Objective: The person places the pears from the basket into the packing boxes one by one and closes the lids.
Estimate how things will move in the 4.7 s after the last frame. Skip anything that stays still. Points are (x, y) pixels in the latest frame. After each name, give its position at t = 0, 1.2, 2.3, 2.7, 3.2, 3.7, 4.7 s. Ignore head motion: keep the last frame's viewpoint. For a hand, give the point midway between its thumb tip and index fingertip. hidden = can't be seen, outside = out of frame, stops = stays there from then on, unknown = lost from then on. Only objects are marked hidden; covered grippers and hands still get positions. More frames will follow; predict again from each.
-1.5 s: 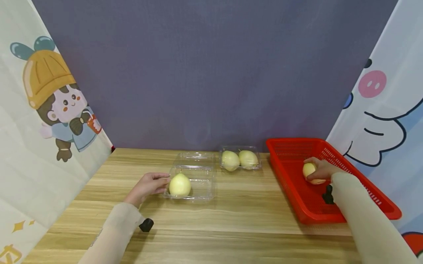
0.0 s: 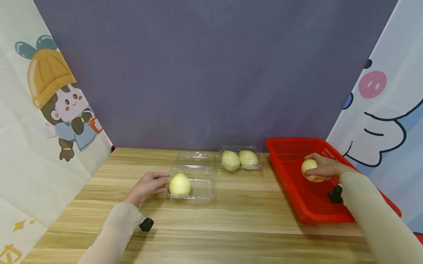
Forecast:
yellow pear: (313, 170) (301, 157) (271, 156) (260, 158) (244, 162) (226, 166) (205, 175)
right hand: (309, 167) (297, 155) (269, 157) (257, 160) (240, 162) (223, 167) (200, 176)

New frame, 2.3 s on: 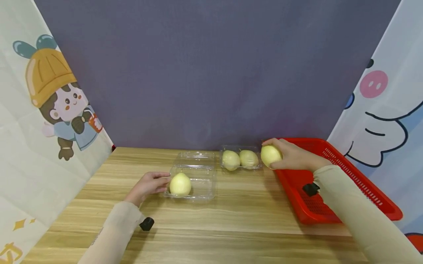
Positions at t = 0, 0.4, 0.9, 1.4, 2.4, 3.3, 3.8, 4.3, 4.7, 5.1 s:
yellow pear: (272, 156) (260, 158) (244, 162) (227, 166) (205, 175) (200, 182) stops
right hand: (270, 157) (257, 160) (241, 162) (224, 167) (200, 176) (195, 182) (195, 184) (194, 185) (195, 179) (203, 172)

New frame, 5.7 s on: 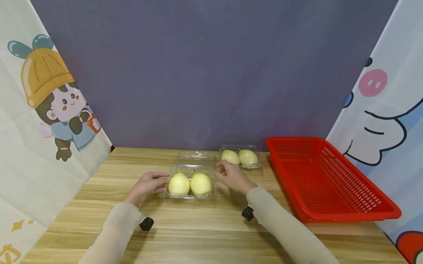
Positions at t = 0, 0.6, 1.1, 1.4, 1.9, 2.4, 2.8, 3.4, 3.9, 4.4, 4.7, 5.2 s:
left hand: (169, 178) (169, 179) (169, 179) (169, 179) (169, 172) (171, 167) (173, 166) (173, 165) (174, 163) (173, 160) (173, 159) (171, 156)
right hand: (216, 171) (214, 178) stops

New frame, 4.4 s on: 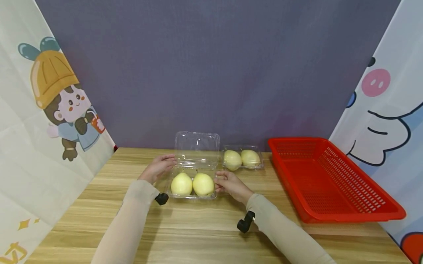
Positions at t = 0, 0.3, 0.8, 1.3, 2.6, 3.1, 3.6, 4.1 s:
left hand: (176, 160) (176, 159) (174, 156) (172, 153) (171, 159) (171, 165) (171, 170) (172, 172)

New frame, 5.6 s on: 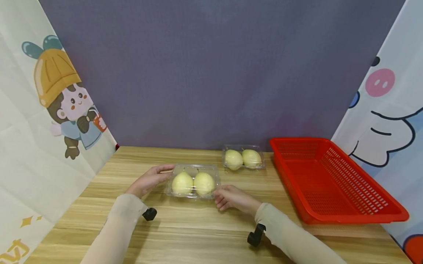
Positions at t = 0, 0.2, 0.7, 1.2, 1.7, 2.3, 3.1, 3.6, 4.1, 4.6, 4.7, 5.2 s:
left hand: (173, 171) (174, 171) (171, 173) (170, 180) (169, 189) (170, 189) (170, 190) (170, 190) (170, 190) (170, 190) (170, 190) (172, 179)

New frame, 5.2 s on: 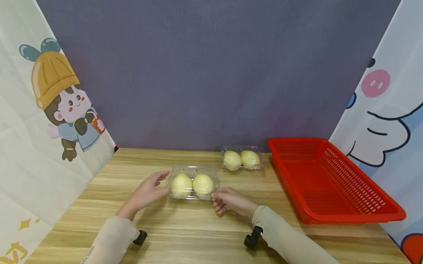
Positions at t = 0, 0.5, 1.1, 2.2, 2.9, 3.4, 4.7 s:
yellow pear: (203, 185) (203, 185) (203, 185) (203, 185) (203, 185) (203, 182) (204, 171)
clear plastic clamshell box: (192, 183) (193, 182) (193, 183) (193, 183) (193, 183) (193, 180) (196, 170)
yellow pear: (182, 185) (182, 185) (182, 185) (182, 185) (182, 185) (184, 183) (187, 172)
left hand: (171, 180) (181, 180) (181, 183) (181, 183) (179, 183) (179, 181) (183, 171)
right hand: (213, 201) (213, 201) (213, 200) (208, 185) (205, 191) (206, 188) (207, 175)

